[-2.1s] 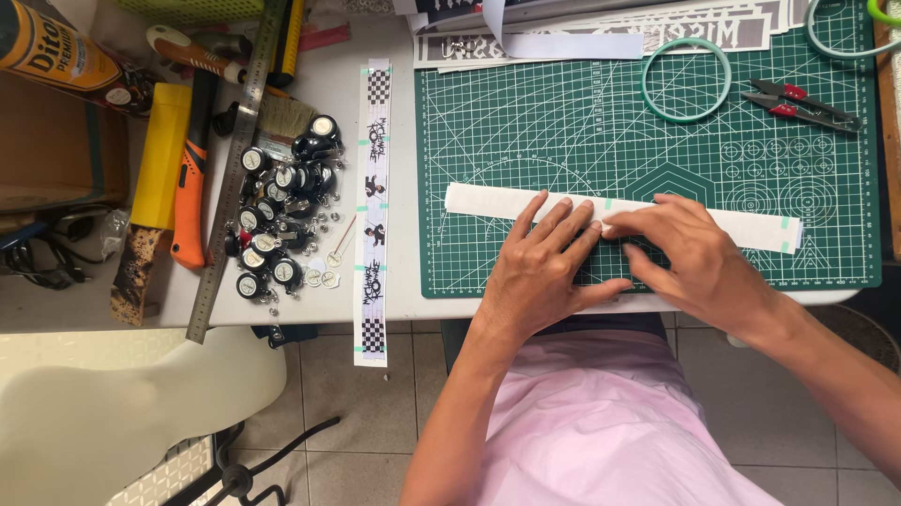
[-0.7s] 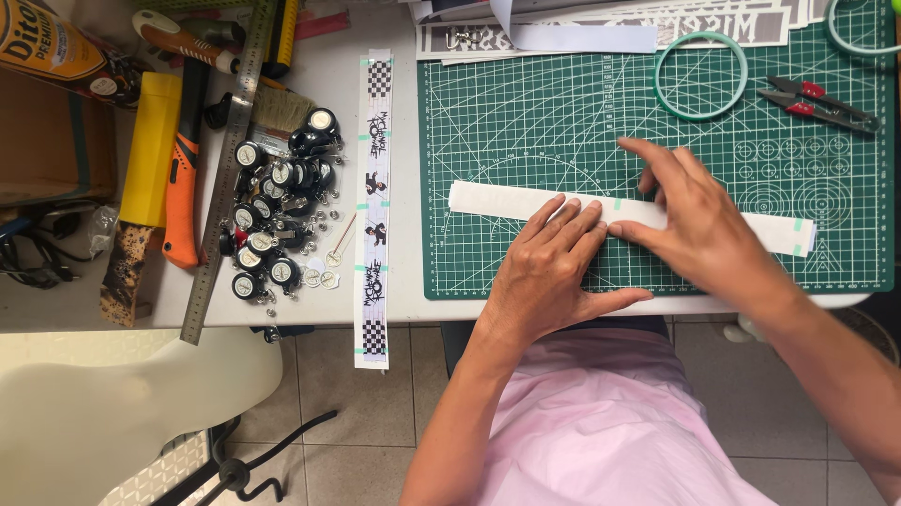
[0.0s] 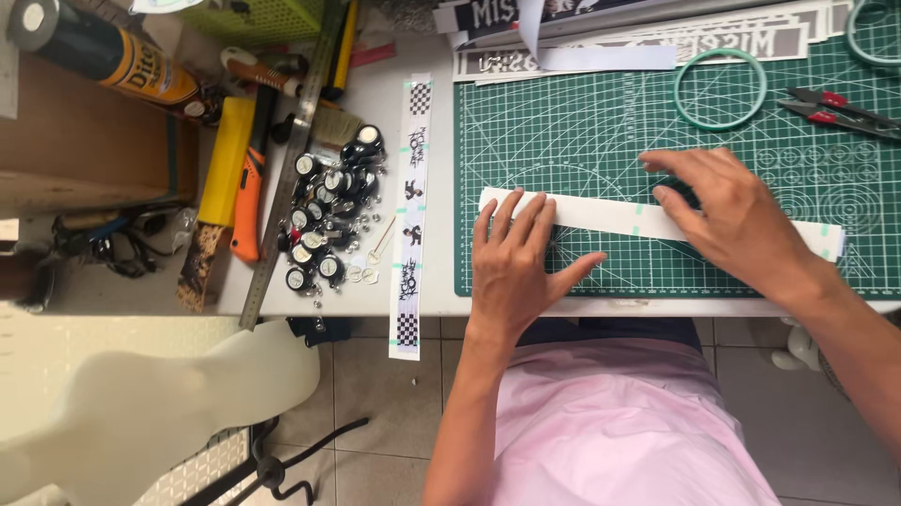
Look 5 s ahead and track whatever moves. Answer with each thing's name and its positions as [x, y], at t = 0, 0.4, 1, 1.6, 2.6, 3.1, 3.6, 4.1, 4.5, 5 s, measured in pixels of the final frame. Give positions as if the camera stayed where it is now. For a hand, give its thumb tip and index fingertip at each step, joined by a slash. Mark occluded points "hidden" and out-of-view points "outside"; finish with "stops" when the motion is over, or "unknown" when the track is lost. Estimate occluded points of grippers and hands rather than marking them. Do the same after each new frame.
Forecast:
white paper strip with printed ribbon taped on: [659, 224] [655, 222] [643, 222] [644, 220] [643, 216] [644, 218] [663, 219] [660, 220] [650, 221] [640, 221]
left hand: [604, 259]/[550, 202] [604, 269]/[555, 205] [602, 268]/[552, 204] [601, 267]/[552, 204] [601, 266]/[547, 205] [606, 274]/[549, 202] [600, 263]/[547, 184] [554, 266]/[550, 210] [550, 261]/[547, 211] [548, 260]/[543, 212]
right hand: [658, 195]/[646, 158] [595, 212]/[569, 182] [579, 207]/[555, 177] [585, 195]/[549, 164] [578, 218]/[536, 194] [622, 179]/[582, 119] [636, 208]/[610, 159] [599, 270]/[569, 239] [565, 248]/[560, 217] [556, 224]/[553, 185]

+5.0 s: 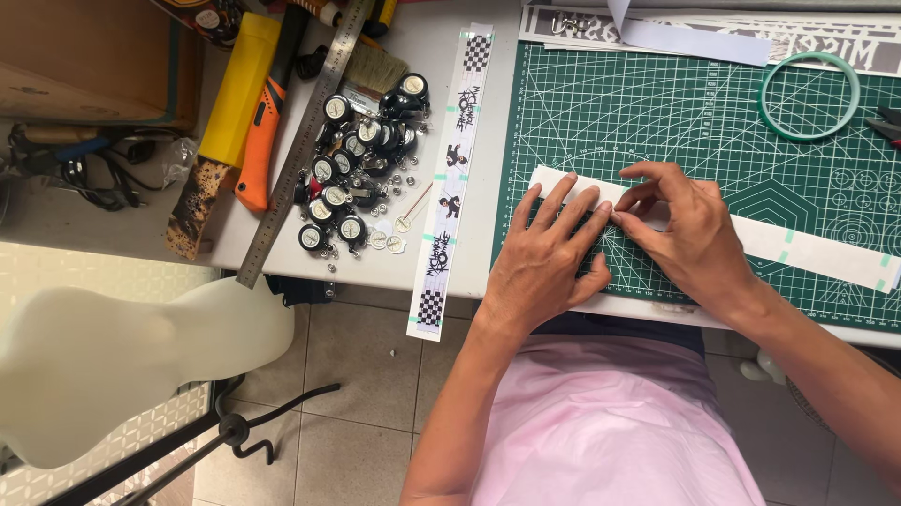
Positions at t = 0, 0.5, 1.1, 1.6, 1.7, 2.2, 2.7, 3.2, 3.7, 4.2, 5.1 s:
white paper strip with printed ribbon taped on: [715, 229] [712, 229] [748, 230] [760, 214] [770, 215] [762, 214] [754, 214] stops
left hand: [601, 257]/[605, 205] [602, 257]/[606, 204] [613, 260]/[617, 206] [532, 238]/[524, 209] [531, 239]/[530, 206] [572, 259]/[562, 205] stops
right hand: [616, 220]/[624, 178] [614, 216]/[627, 153] [751, 237]/[761, 192] [793, 291]/[797, 221] [811, 274]/[817, 213] [615, 218]/[582, 178] [608, 207]/[579, 182] [597, 200]/[575, 175] [593, 180]/[574, 151] [591, 212]/[568, 182] [583, 213]/[560, 182]

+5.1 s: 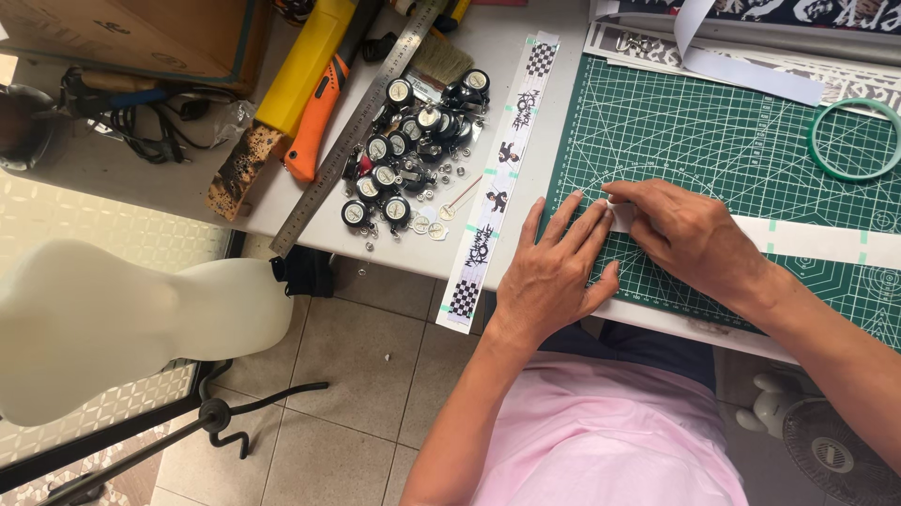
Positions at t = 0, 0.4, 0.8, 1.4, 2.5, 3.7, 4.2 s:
left hand: [613, 265]/[604, 215] [614, 265]/[604, 214] [613, 265]/[604, 214] [614, 270]/[607, 215] [593, 254]/[605, 222] [585, 253]/[586, 215] [586, 253]/[587, 215]
right hand: [628, 220]/[612, 187] [643, 206]/[616, 177] [640, 209]/[612, 182] [632, 248]/[579, 235] [632, 273]/[612, 241] [605, 237]/[605, 204] [605, 226]/[603, 192]

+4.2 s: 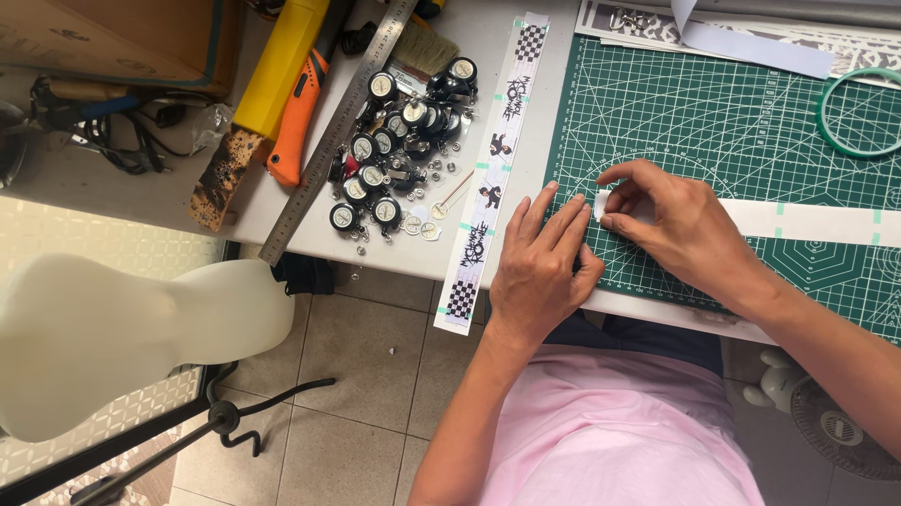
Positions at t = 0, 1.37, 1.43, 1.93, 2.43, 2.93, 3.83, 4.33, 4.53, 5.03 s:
white paper strip with printed ribbon taped on: [793, 222] [899, 252] outside outside [875, 254] [839, 244] [752, 318] [862, 331] [760, 299] [837, 352]
left hand: [584, 247]/[584, 207] [653, 249]/[650, 197] [653, 248]/[650, 204] [652, 252]/[652, 214] [641, 230]/[638, 184] [620, 198]/[606, 152] [675, 326]/[679, 284] [634, 268]/[647, 248] [593, 231]/[590, 215] [791, 330]/[841, 273]
right hand: [604, 219]/[600, 182] outside outside outside unknown

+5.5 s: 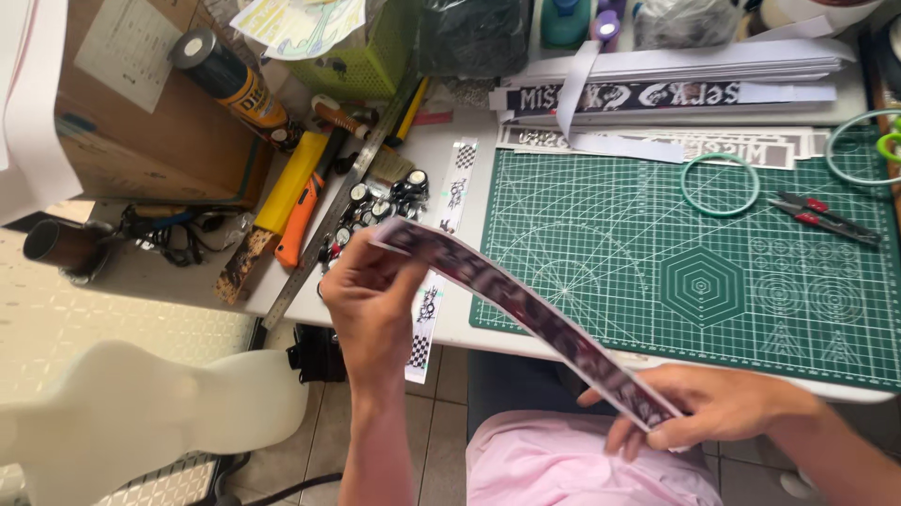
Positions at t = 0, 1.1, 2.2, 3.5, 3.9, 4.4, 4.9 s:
white paper strip with printed ribbon taped on: [535, 316] [428, 252] [438, 262] stops
green tape roll: [719, 186] [719, 186] [758, 195] hidden outside stops
red and black thread snips: [825, 218] [825, 218] [825, 218] [848, 202] [872, 202] stops
plain white ribbon: [583, 142] [583, 142] [583, 142] [583, 142] [583, 142] [589, 146] [660, 114]
left hand: [428, 254]/[416, 233] [392, 366]/[384, 357] [567, 266]/[560, 247] [572, 259]/[563, 238] [569, 260]/[561, 239] [566, 261]/[557, 239] [610, 233]/[585, 196]
right hand: [661, 440]/[594, 397] [451, 137]/[447, 88] [768, 237]/[773, 223] [822, 215]/[840, 213] [695, 183]/[702, 163] [683, 147]/[686, 146] [790, 90]/[777, 76]

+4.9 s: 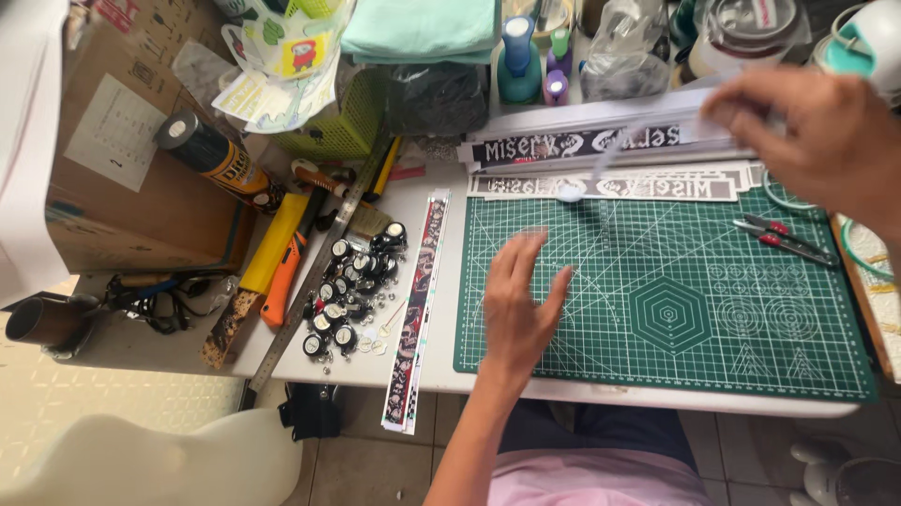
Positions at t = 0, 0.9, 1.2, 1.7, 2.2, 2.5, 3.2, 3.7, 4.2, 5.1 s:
plain white ribbon: [605, 157] [628, 101] [615, 92] [614, 103] [607, 94] stops
black ribbon with white Misery print: [587, 143] [587, 143] [587, 143] [587, 143] [587, 143] [587, 143] [599, 141] [603, 140] [608, 186] [672, 207]
left hand: [573, 270]/[547, 236] [513, 111]/[509, 114] [503, 95]/[503, 99] [509, 99]/[501, 96] [455, 127]/[453, 118] [477, 142]/[470, 131] [491, 143]/[482, 131] [498, 143]/[492, 133] [523, 140]/[527, 124] [631, 239]/[629, 248]
right hand: [714, 134]/[701, 122] [735, 77]/[745, 62] [714, 70]/[725, 61] [718, 77]/[718, 81] [677, 124]/[682, 119] [698, 129]/[701, 120] [687, 143]/[690, 138] [699, 135]/[699, 134] [691, 144]/[697, 139] [757, 105]/[797, 57]

